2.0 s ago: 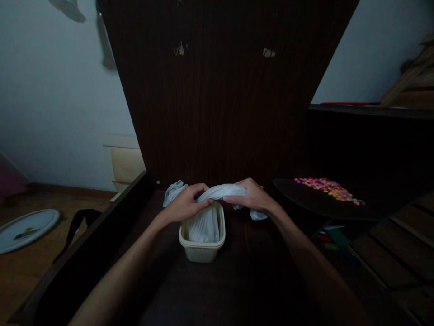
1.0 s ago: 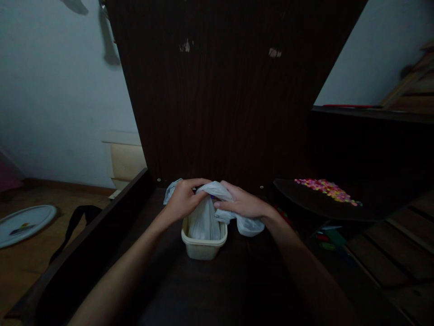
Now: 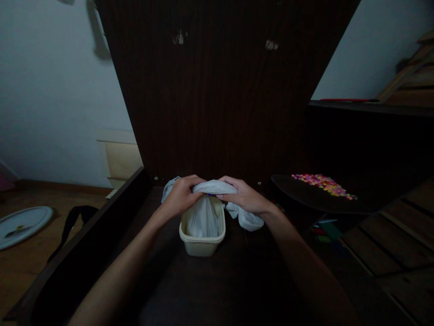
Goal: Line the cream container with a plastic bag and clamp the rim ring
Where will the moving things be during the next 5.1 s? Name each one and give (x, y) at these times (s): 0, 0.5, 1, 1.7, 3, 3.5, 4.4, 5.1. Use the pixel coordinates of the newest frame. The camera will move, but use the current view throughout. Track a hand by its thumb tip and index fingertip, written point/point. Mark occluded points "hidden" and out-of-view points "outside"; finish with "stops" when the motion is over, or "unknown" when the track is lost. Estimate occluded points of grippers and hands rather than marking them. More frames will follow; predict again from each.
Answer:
filled white plastic bag: (211, 208) (210, 210) (209, 207) (212, 204) (260, 169) (246, 189) (237, 189) (237, 192)
left hand: (202, 191)/(211, 187) (210, 196)/(212, 181) (201, 189)/(199, 181) (179, 236)/(189, 195) (198, 257)/(197, 213) stops
right hand: (216, 197)/(215, 189) (202, 200)/(203, 185) (208, 182)/(207, 191) (221, 167)/(219, 177) (248, 141)/(261, 143) (244, 185)/(245, 181) (229, 198)/(229, 188) (235, 192)/(235, 181)

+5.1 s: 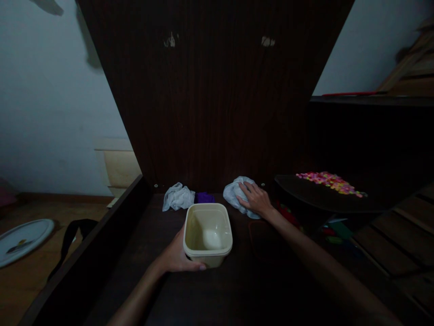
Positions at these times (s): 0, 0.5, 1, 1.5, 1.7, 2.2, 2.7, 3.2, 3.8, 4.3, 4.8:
left hand: (203, 270)/(199, 219) (204, 271)/(200, 219) (203, 272)/(201, 223) (203, 270)/(198, 218) (204, 270)/(198, 219) (203, 270)/(197, 224) (197, 282)/(197, 224) (202, 280)/(200, 224) stops
right hand: (238, 196)/(238, 184) (232, 201)/(236, 189) (235, 200)/(237, 190) (237, 205)/(242, 186) (242, 207)/(245, 192) (233, 234)/(228, 230) (231, 242)/(223, 234) unknown

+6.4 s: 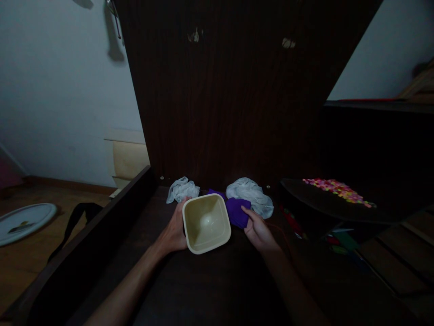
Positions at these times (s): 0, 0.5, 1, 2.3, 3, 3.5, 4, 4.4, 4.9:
cream square container: (206, 223) (203, 221) hidden (210, 228) (211, 228) (211, 226) (208, 229) (216, 233) (210, 235)
folded purple cloth: (237, 212) (237, 220) (236, 223) (239, 209) (199, 238) (193, 239) (212, 242) (216, 232) (208, 228)
right hand: (240, 207)/(240, 203) (239, 212)/(239, 210) (238, 215)/(235, 212) (248, 203)/(245, 198) (198, 224)/(190, 226) (191, 253)/(184, 249) (209, 259)/(205, 246) (197, 302)/(204, 253) (193, 298)/(201, 265)

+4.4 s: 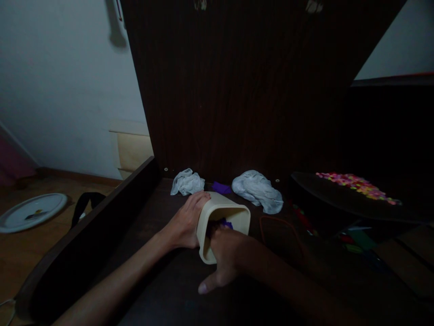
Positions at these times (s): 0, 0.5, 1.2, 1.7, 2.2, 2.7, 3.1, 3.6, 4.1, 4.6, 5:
cream square container: (222, 226) (216, 228) (212, 228) (211, 227) (210, 225) (211, 225) (213, 225) (214, 227) (218, 229) (213, 227) (213, 225)
folded purple cloth: (223, 225) (215, 222) (207, 227) (206, 231) (205, 234) (206, 239) (208, 244) (218, 242) (219, 226) (209, 226) (207, 241)
left hand: (211, 239)/(214, 199) (208, 239)/(206, 202) (204, 236)/(201, 201) (205, 235)/(200, 199) (202, 234)/(199, 199) (203, 235)/(200, 199) (205, 238)/(200, 199) (207, 238)/(203, 198) (209, 239)/(208, 202) (205, 236)/(202, 200) (203, 237)/(202, 198)
right hand: (202, 296)/(209, 246) (197, 291)/(206, 258) (190, 271)/(192, 251) (184, 275)/(188, 242) (184, 282)/(188, 239) (187, 296)/(190, 243) (196, 305)/(193, 250) (203, 294)/(209, 246) (206, 292)/(206, 235) (189, 297)/(197, 247) (200, 312)/(194, 246)

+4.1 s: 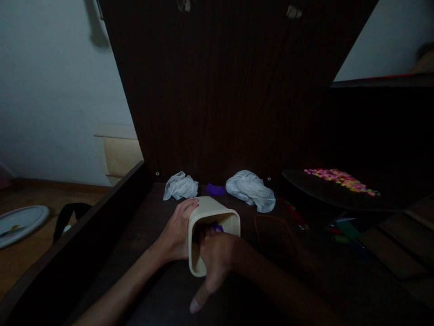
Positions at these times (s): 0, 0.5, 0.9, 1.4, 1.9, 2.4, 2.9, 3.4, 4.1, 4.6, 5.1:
cream square container: (213, 233) (208, 231) (208, 229) (209, 217) (208, 223) (213, 231) (210, 232) stops
folded purple cloth: (214, 229) (204, 230) (202, 247) (210, 233) (194, 234) (217, 234) (211, 238) (206, 242) (211, 229) (203, 234) (211, 241)
left hand: (204, 244)/(201, 206) (201, 241)/(196, 204) (198, 242)/(195, 202) (199, 239)/(192, 195) (201, 236)/(191, 204) (208, 252)/(203, 211) (205, 255)/(200, 215) (202, 256)/(197, 210) (203, 257)/(200, 211) (201, 249)/(196, 209) (201, 255)/(199, 208)
right hand: (204, 300)/(202, 240) (186, 308)/(192, 253) (198, 323)/(189, 253) (209, 247)/(204, 245) (184, 260)/(184, 235) (192, 291)/(211, 237) unknown

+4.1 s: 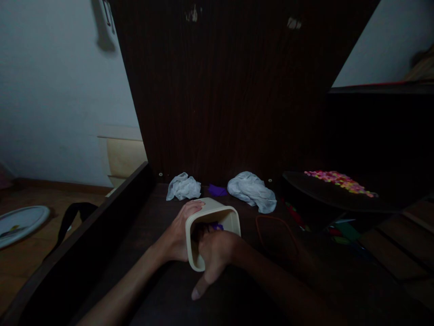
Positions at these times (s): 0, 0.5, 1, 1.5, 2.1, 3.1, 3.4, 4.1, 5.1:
cream square container: (212, 232) (211, 230) (212, 231) (212, 231) (210, 229) (209, 223) (213, 230) (212, 233) (217, 223)
folded purple cloth: (214, 228) (207, 233) (214, 240) (206, 227) (216, 237) (191, 223) (208, 249) (205, 234) (212, 239)
left hand: (207, 256)/(205, 211) (205, 248)/(201, 208) (205, 254)/(204, 208) (208, 256)/(205, 210) (203, 248)/(201, 206) (199, 228)/(190, 202) (206, 244)/(198, 206) (206, 251)/(200, 208) (207, 239)/(200, 207)
right hand: (198, 304)/(199, 251) (192, 305)/(186, 255) (210, 261)/(205, 244) (193, 299)/(197, 257) (213, 280)/(209, 244) (184, 250)/(186, 229) (193, 303)/(201, 250) (190, 296)/(189, 250) (192, 252)/(193, 240)

